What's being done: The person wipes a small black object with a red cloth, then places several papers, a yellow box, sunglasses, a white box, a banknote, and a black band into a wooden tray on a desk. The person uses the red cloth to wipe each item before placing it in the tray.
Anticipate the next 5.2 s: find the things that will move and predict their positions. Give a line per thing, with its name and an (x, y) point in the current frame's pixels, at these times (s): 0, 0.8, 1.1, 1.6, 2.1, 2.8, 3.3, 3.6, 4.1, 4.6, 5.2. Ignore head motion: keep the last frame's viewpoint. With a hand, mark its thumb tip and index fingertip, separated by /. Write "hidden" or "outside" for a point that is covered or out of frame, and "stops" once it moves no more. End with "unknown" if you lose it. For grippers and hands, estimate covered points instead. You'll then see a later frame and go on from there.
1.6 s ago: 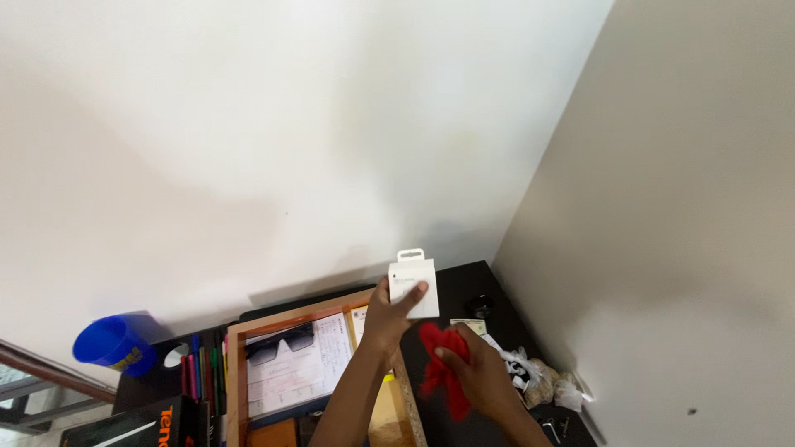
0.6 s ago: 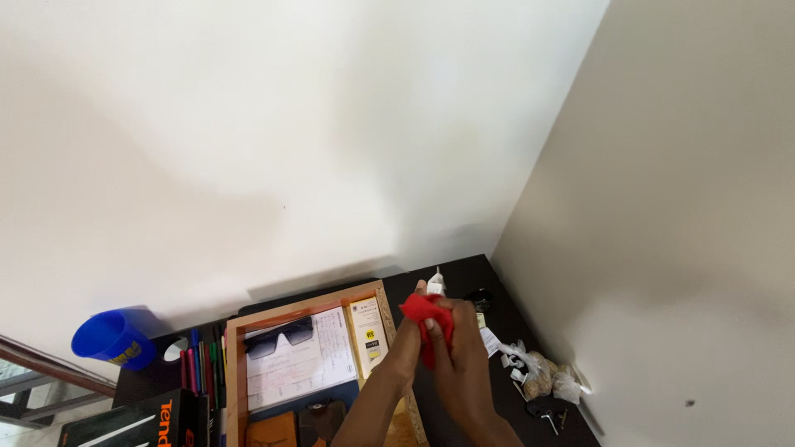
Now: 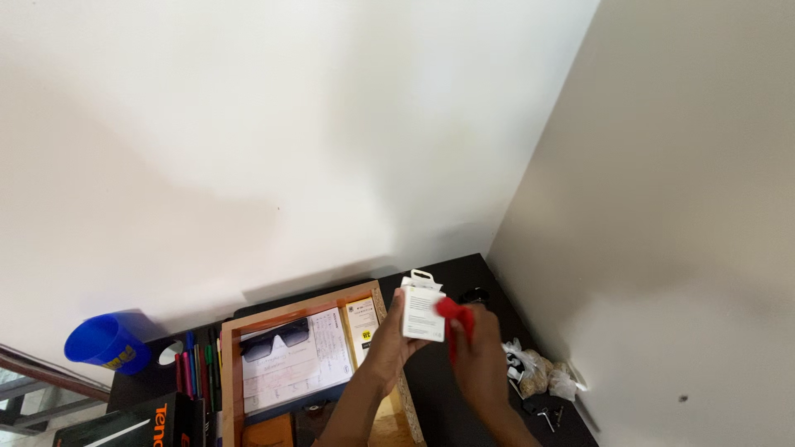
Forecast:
small white box with hang tab: (422, 312) (425, 322) (423, 320) (421, 318) (412, 329) (389, 356) (383, 390) (384, 396) (388, 404) (387, 404) (389, 413)
red cloth: (456, 320) (454, 331) (479, 320) (478, 371) (462, 380) (433, 392) (423, 426) (406, 425) (469, 421) stops
left hand: (396, 295)/(423, 298) (399, 295)/(433, 306) (393, 291)/(439, 304) (389, 290)/(428, 302) (383, 302)/(416, 310) (363, 367)/(366, 361) (363, 402)/(360, 388) (372, 412)/(371, 399) (370, 416)/(371, 406) (363, 419)/(354, 369) (364, 422)/(355, 377)
right hand: (459, 320)/(461, 311) (452, 329)/(462, 319) (477, 317)/(482, 308) (476, 319)/(467, 347) (440, 328)/(437, 324) (403, 357)/(413, 358) (399, 404)/(403, 387) (398, 420)/(396, 394) (412, 425)/(400, 399) (420, 427)/(397, 407) (410, 426)/(394, 391)

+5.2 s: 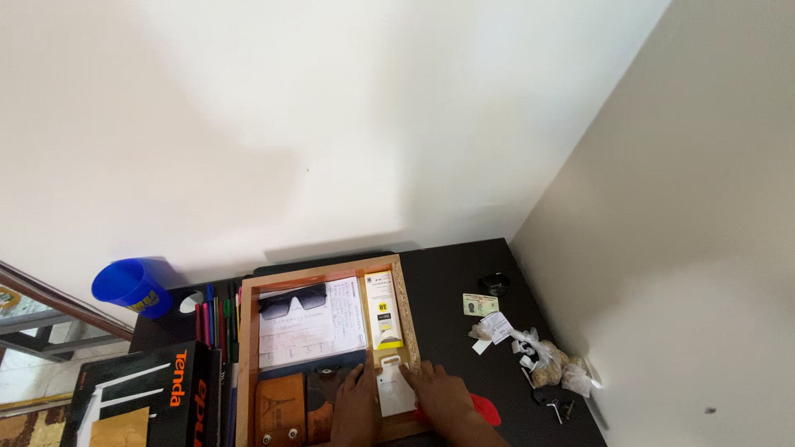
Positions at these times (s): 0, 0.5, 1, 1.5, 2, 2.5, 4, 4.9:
red cloth: (481, 410) (483, 409) (485, 411) (484, 410) (482, 412) (483, 411) (502, 338) (490, 356)
pale ID card with photo: (481, 304) (481, 304) (481, 304) (481, 304) (481, 304) (481, 304) (481, 304) (456, 302)
left hand: (371, 396)/(366, 351) (372, 394)/(370, 354) (372, 398)/(370, 357) (370, 390)/(367, 378) (376, 386)/(375, 393) (387, 404)/(388, 408) (441, 327)/(434, 319) (443, 312)/(419, 301)
right hand: (417, 405)/(404, 369) (419, 407)/(409, 381) (418, 407)/(409, 379) (419, 409)/(405, 379) (416, 404)/(404, 377) (417, 407)/(403, 379) (500, 300)/(497, 294) (473, 326)/(467, 305)

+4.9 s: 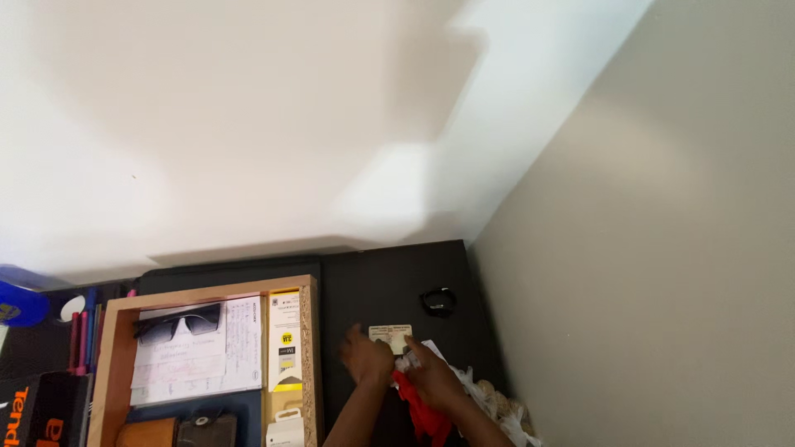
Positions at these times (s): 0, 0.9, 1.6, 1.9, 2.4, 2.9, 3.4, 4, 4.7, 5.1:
red cloth: (424, 410) (409, 426) (410, 430) (411, 432) (414, 433) (384, 346) (308, 391) outside outside outside
pale ID card with photo: (390, 338) (377, 345) (374, 351) (372, 359) (377, 365) (338, 345) (266, 394) (215, 382) (217, 429) (131, 416)
left hand: (377, 344)/(352, 326) (378, 358)/(367, 344) (376, 364)/(353, 345) (357, 375)/(341, 351) (371, 359)/(374, 358) (348, 337)/(363, 322) (269, 357)/(323, 354) (176, 366)/(242, 345) (231, 365)/(239, 332) (104, 396)/(198, 346)
right hand: (409, 369)/(409, 337) (395, 380)/(394, 349) (395, 382)/(393, 354) (391, 381)/(390, 355) (392, 378)/(390, 358) (407, 314)/(408, 303) (305, 381)/(315, 359) outside/(125, 437) outside/(234, 401) outside

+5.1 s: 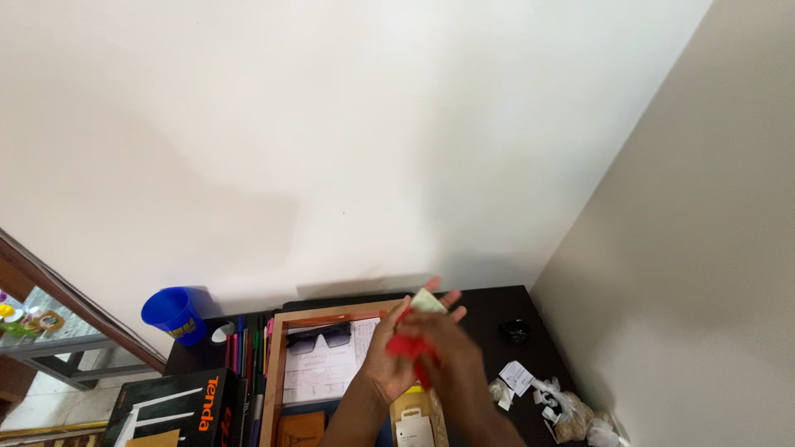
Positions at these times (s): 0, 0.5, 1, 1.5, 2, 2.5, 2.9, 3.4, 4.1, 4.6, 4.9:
red cloth: (412, 349) (397, 356) (482, 308) (503, 316) (467, 312) (474, 312) (490, 300) (519, 313) (432, 360) (418, 400) (427, 384)
pale ID card with photo: (427, 305) (415, 313) (447, 346) (459, 345) (449, 357) (464, 352) (469, 341) (456, 327) (391, 327) (413, 351) (411, 353)
left hand: (404, 301)/(434, 286) (384, 291)/(426, 281) (451, 339)/(457, 340) (464, 339)/(471, 333) (444, 321)/(463, 327) (462, 334)/(481, 327) (459, 331)/(476, 320) (444, 312)/(465, 303) (385, 323)/(386, 322) (404, 348)/(415, 359) (400, 347)/(399, 349)
right hand: (416, 352)/(406, 325) (401, 365)/(394, 335) (488, 302)/(488, 279) (501, 285)/(501, 313) (494, 289)/(476, 294) (479, 274)/(471, 309) (496, 286)/(498, 320) (535, 295)/(537, 298) (427, 362)/(436, 351) (408, 376)/(423, 367) (426, 363)/(433, 366)

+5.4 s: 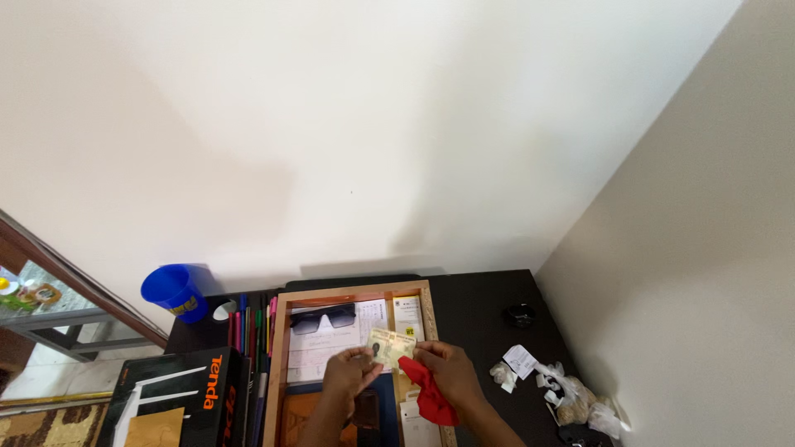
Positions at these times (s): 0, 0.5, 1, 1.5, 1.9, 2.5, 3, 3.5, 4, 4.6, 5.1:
red cloth: (430, 392) (409, 390) (388, 384) (355, 398) (354, 403) (330, 389) (331, 393) (386, 368) (431, 325) (524, 301) (509, 316)
pale ID card with photo: (391, 348) (373, 344) (351, 340) (321, 345) (317, 345) (317, 348) (315, 349) (308, 351) stops
black wristwatch band: (518, 315) (518, 315) (518, 315) (518, 315) (518, 315) (518, 315) (518, 315) (518, 315) (518, 315) (511, 309) (505, 303)
left hand: (370, 355)/(371, 353) (358, 357)/(355, 353) (342, 361)/(335, 353) (328, 372)/(317, 363) (325, 370)/(307, 377) (321, 371)/(321, 366) (318, 373)/(328, 370) (324, 365)/(327, 362) (420, 308)/(425, 315) (506, 268)/(525, 284) (487, 261)/(492, 273)
right hand: (419, 352)/(415, 355) (393, 353)/(397, 347) (369, 348)/(374, 345) (335, 370)/(345, 342) (333, 369)/(346, 346) (334, 375)/(329, 351) (334, 377)/(328, 354) (390, 332)/(393, 334) (446, 312)/(447, 318) (523, 288)/(523, 294) (514, 323)/(504, 308)

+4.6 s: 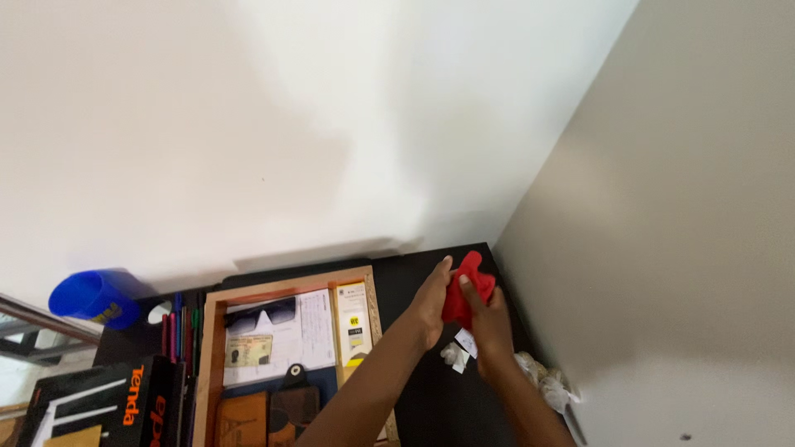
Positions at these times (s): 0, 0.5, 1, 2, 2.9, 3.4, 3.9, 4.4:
red cloth: (467, 291) (470, 299) (466, 299) (390, 298) (375, 295) (412, 318) (445, 317) (420, 326)
black wristwatch band: (464, 288) (465, 286) (463, 268) (355, 279) (384, 273) (385, 282) (379, 290) (399, 316)
left hand: (447, 256)/(472, 270) (431, 248)/(443, 258) (419, 254)/(427, 261) (361, 264)/(399, 257) (389, 298)/(402, 293) (397, 296)/(409, 288) (390, 278)/(406, 296) (406, 310)/(417, 315)
right hand: (463, 277)/(470, 281) (474, 307)/(464, 290) (464, 291)/(461, 282) (388, 311)/(388, 293) (389, 303)/(383, 280) (416, 318)/(395, 300) (461, 297)/(446, 284) (432, 312)/(415, 287)

